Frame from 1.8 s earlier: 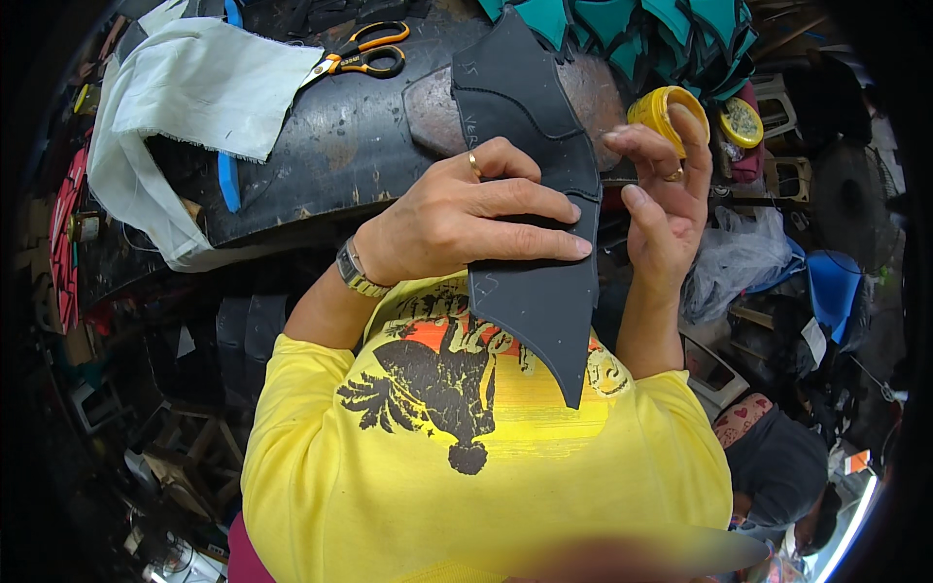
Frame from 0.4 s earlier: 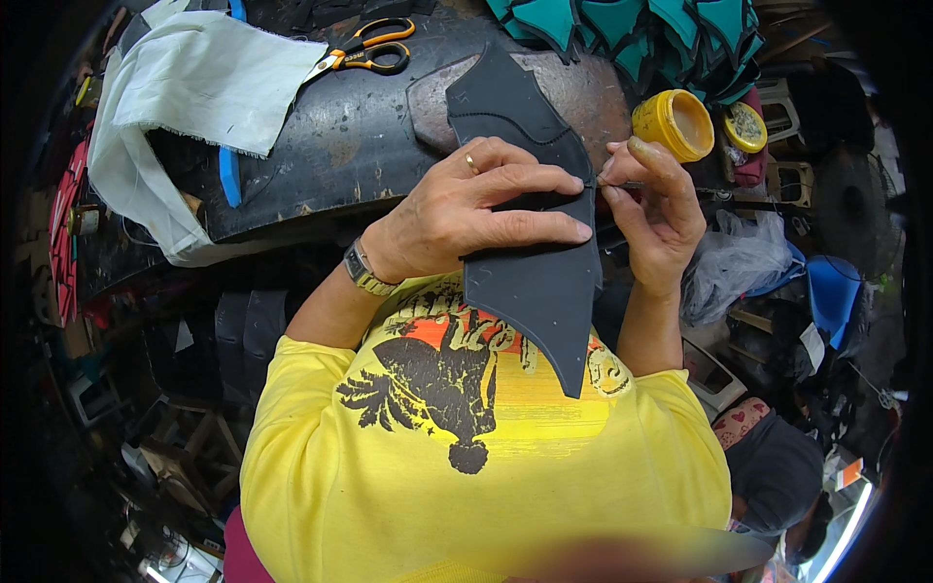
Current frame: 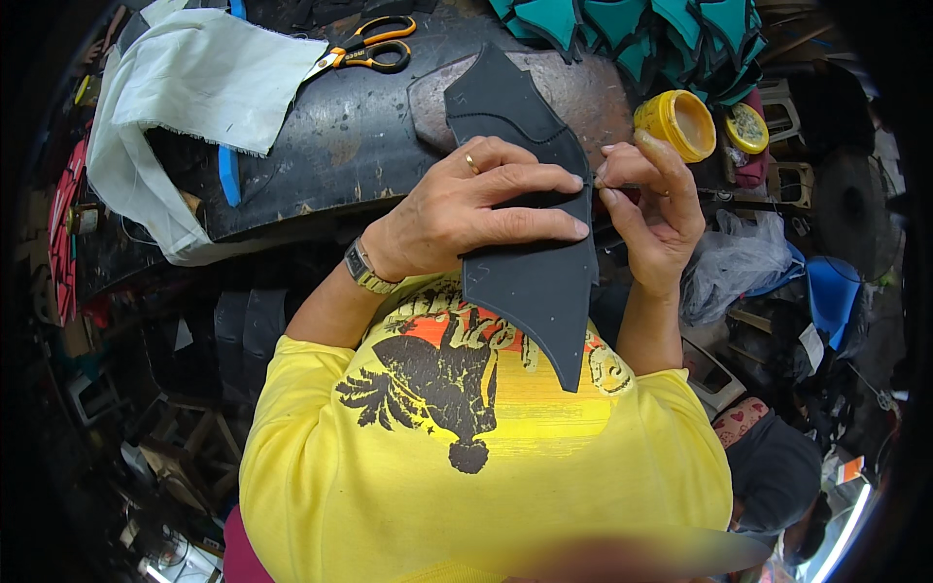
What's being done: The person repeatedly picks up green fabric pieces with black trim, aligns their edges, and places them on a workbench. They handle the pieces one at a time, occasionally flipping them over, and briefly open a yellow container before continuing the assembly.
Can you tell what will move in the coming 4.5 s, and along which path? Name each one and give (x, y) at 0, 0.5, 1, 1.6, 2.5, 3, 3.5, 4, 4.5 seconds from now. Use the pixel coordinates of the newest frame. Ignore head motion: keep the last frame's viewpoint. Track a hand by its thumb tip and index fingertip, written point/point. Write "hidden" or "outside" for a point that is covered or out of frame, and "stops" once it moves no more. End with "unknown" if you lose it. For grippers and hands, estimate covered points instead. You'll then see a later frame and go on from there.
green fabric piece with black trim and backing: (525, 204) (458, 156) (443, 122) (461, 132) (448, 104) (447, 99) (451, 92) (463, 97) (475, 104)
left hand: (526, 236)/(578, 225) (511, 166)/(525, 138) (488, 150)/(514, 112) (506, 169)/(527, 129) (484, 136)/(479, 69) (482, 128)/(476, 59) (481, 103)/(468, 51) (437, 74)/(458, 30) (480, 137)/(482, 92)
right hand: (606, 193)/(636, 133) (611, 183)/(646, 117) (565, 145)/(570, 103) (580, 147)/(593, 95) (597, 208)/(599, 177) (570, 137)/(550, 104) (574, 119)/(525, 89) (555, 151)/(607, 38) (513, 138)/(559, 43)

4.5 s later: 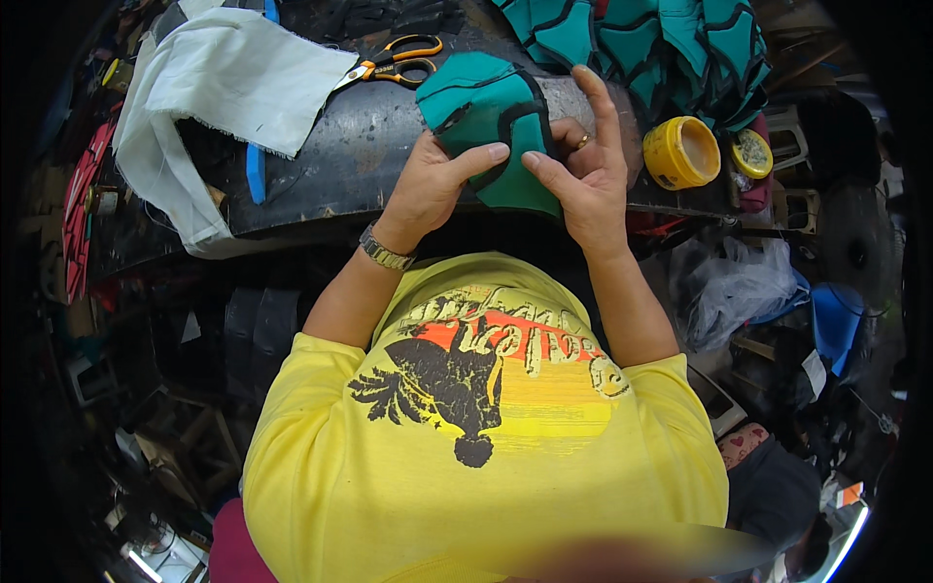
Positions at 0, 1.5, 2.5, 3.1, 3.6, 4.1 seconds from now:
green fabric piece with black trim and backing: (496, 124) (480, 161) (514, 151) (497, 109) (565, 9) (551, 20)
left hand: (498, 155)/(502, 113) (439, 147)/(480, 112) (508, 159)/(519, 124) (516, 137)/(515, 103) (572, 40)/outside (564, 79)/(548, 24)
right hand: (529, 158)/(575, 70) (519, 166)/(495, 119) (588, 146)/(551, 107) (651, 160)/(680, 109) (696, 173)/(741, 145) (654, 173)/(731, 149)

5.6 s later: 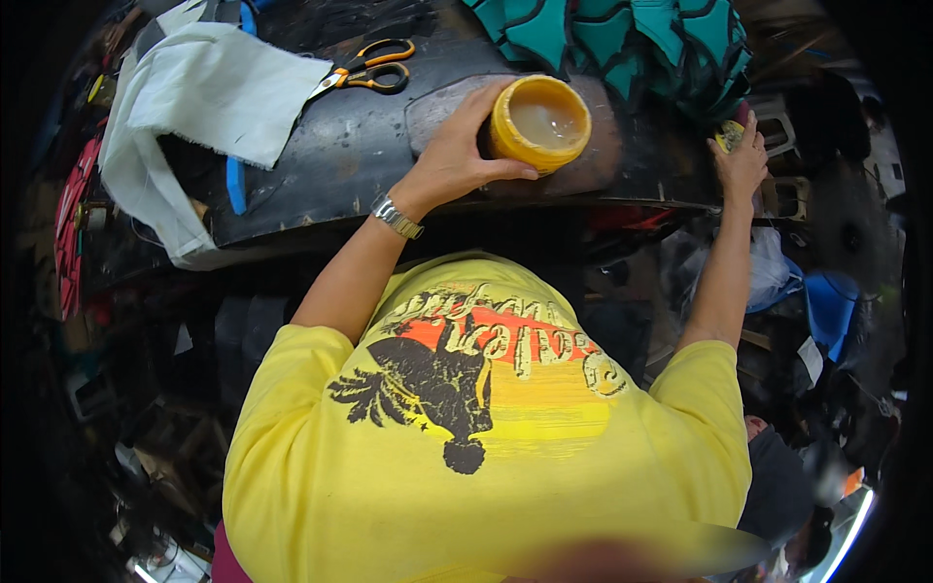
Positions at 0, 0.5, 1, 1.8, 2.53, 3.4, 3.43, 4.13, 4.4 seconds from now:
yellow glue jar: (538, 125) (533, 126) (536, 125) (533, 129) (542, 144) (543, 156) (543, 155) (537, 131) (527, 128)
stained yellow jar lid: (730, 137) (727, 136) (756, 140) (555, 111) (566, 116) (560, 129) (560, 128) (552, 110) (542, 108)
left hand: (533, 178)/(512, 79) (525, 178)/(510, 84) (527, 178)/(511, 84) (546, 179)/(522, 89) (544, 62)/(543, 59) (543, 82)/(534, 49) (545, 79)/(534, 46) (548, 176)/(524, 79) (549, 174)/(522, 83)
right hand: (710, 137)/(749, 110) (715, 143)/(749, 107) (737, 133)/(790, 128) (538, 146)/(559, 51) (574, 69)/(561, 53) (578, 81)/(580, 48) (583, 77)/(581, 49) (587, 104)/(570, 90) (576, 128)/(552, 76)

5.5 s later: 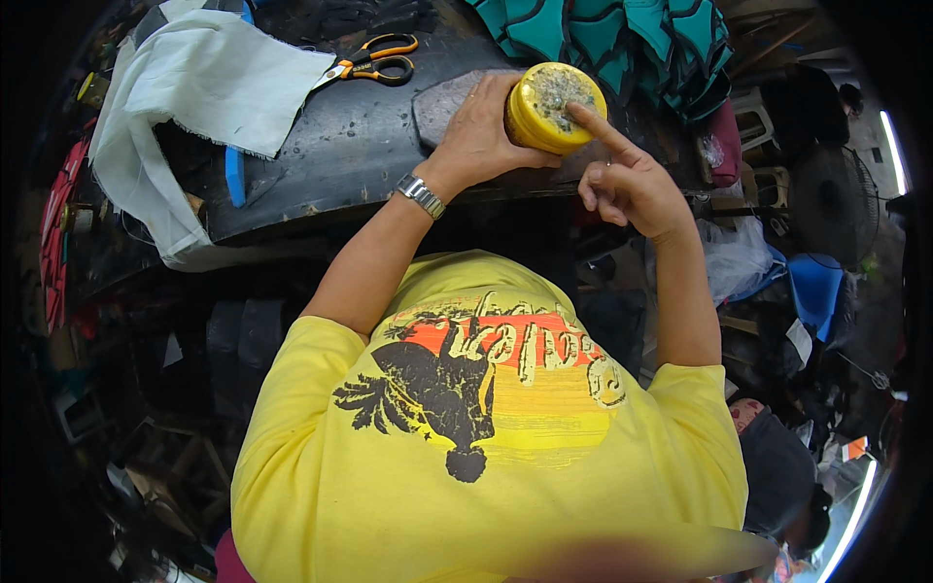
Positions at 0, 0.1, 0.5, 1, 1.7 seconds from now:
yellow glue jar: (548, 120) (549, 120) (547, 120) (545, 118) (526, 116)
right hand: (600, 176)/(572, 113) (592, 180)/(573, 109) (594, 160)/(587, 92) (603, 152)/(595, 91) (576, 119)/(551, 74)

